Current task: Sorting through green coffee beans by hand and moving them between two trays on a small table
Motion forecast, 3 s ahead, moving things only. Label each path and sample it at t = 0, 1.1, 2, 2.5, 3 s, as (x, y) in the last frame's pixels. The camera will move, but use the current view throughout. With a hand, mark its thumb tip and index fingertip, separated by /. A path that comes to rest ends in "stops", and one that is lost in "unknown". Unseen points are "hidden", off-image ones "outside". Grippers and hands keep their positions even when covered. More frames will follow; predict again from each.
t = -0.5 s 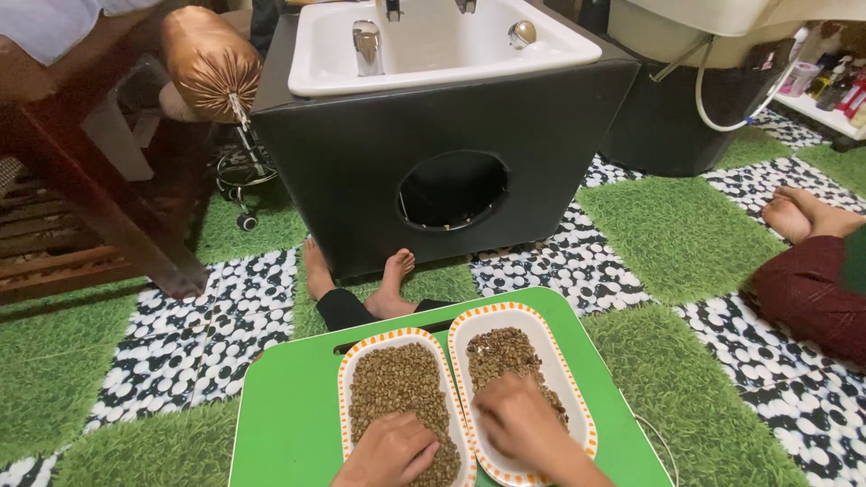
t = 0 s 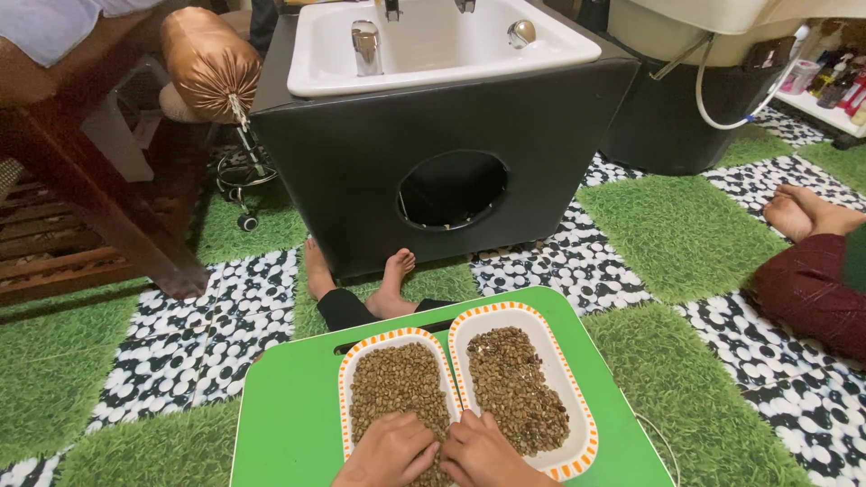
right hand: (442, 464)/(452, 458) (441, 468)/(452, 468) (439, 472)/(447, 445) (438, 460)/(450, 453) (469, 411)/(498, 414)

